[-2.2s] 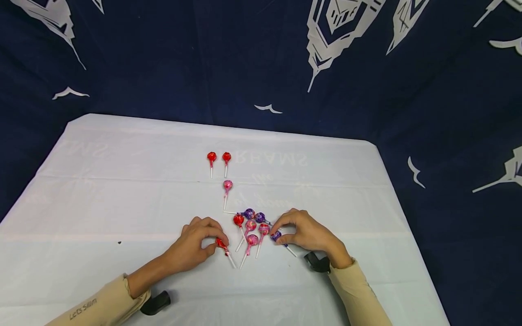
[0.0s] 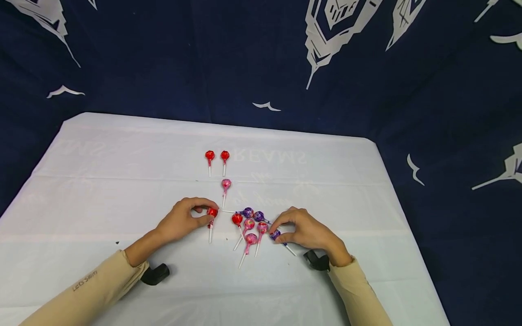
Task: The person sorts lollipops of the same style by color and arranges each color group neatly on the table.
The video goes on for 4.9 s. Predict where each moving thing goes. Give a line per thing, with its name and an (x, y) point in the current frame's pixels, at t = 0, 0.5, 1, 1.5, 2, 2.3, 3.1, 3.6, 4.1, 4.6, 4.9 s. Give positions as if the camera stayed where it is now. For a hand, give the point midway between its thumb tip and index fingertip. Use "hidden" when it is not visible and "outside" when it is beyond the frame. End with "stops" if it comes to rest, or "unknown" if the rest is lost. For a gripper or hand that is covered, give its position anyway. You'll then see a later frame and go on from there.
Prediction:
red lollipop: (212, 220) (200, 186) (196, 164) (196, 159) stops
left hand: (221, 214) (208, 182) (204, 159) (203, 152) (203, 152) (204, 152) (212, 163) (242, 211) (246, 219) stops
right hand: (278, 239) (277, 239) (277, 239) (277, 239) (277, 238) (278, 238) (278, 238) (277, 239) (277, 238) (275, 234) (273, 229)

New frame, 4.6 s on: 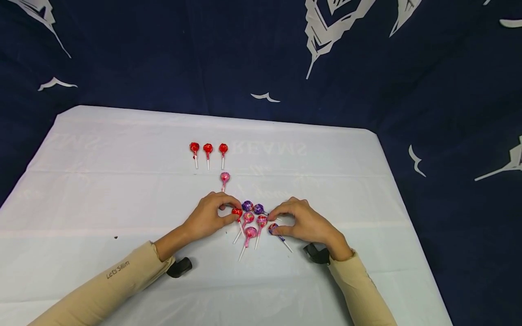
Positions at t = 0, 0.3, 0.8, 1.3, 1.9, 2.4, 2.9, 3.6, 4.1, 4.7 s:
pink lollipop: (260, 227) (260, 227) (260, 227) (262, 231) (261, 232) (259, 229) (256, 220) (249, 194) (245, 185) (241, 184)
right hand: (275, 228) (272, 223) (265, 225) (265, 227) (263, 228) (262, 225) (260, 215) (254, 188) (249, 179) (245, 177)

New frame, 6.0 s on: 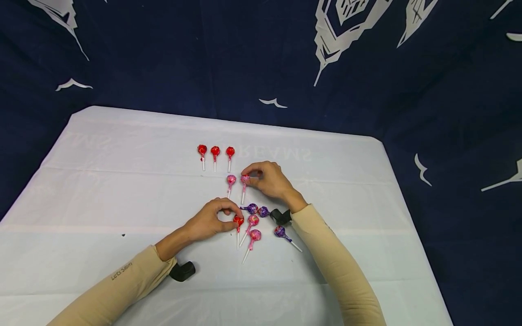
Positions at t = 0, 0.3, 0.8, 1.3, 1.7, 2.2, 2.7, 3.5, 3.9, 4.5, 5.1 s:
right hand: (249, 179) (249, 179) (249, 180) (248, 180) (248, 180) (247, 180) (257, 180) (264, 216) (262, 232) (258, 237) (258, 238)

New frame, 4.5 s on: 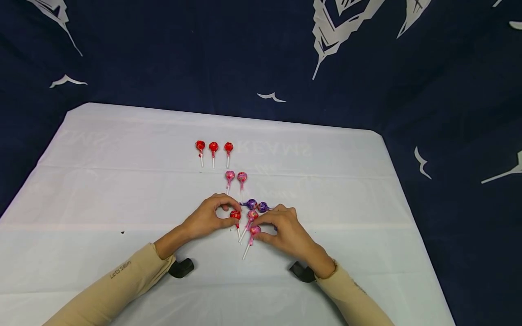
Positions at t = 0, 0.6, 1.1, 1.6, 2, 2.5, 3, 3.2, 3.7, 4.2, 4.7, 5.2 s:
red lollipop: (237, 222) (236, 223) (236, 209) (239, 179) (240, 162) (243, 154) stops
left hand: (245, 216) (245, 218) (244, 203) (247, 173) (248, 155) (251, 148) (252, 146) (252, 147) (251, 145) (251, 145) (254, 153) (249, 174)

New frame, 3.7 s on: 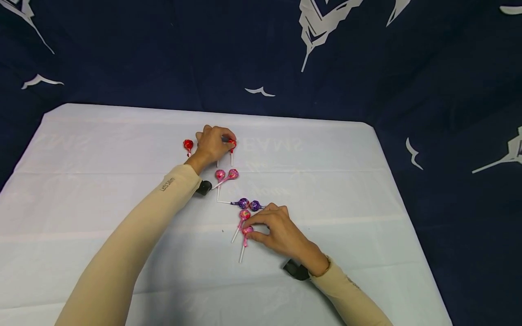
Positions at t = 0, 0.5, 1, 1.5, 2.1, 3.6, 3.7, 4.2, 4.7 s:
left hand: (240, 142) (241, 142) (243, 150) (239, 172) (240, 175) (242, 176) (243, 174) (249, 195) (251, 205)

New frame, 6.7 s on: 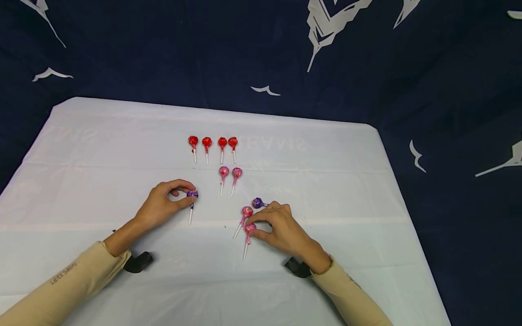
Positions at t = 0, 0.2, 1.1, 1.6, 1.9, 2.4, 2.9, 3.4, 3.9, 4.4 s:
left hand: (201, 195) (201, 195) (201, 197) (199, 197) (199, 197) (199, 197) (199, 196) (197, 193) (218, 193) (251, 207)

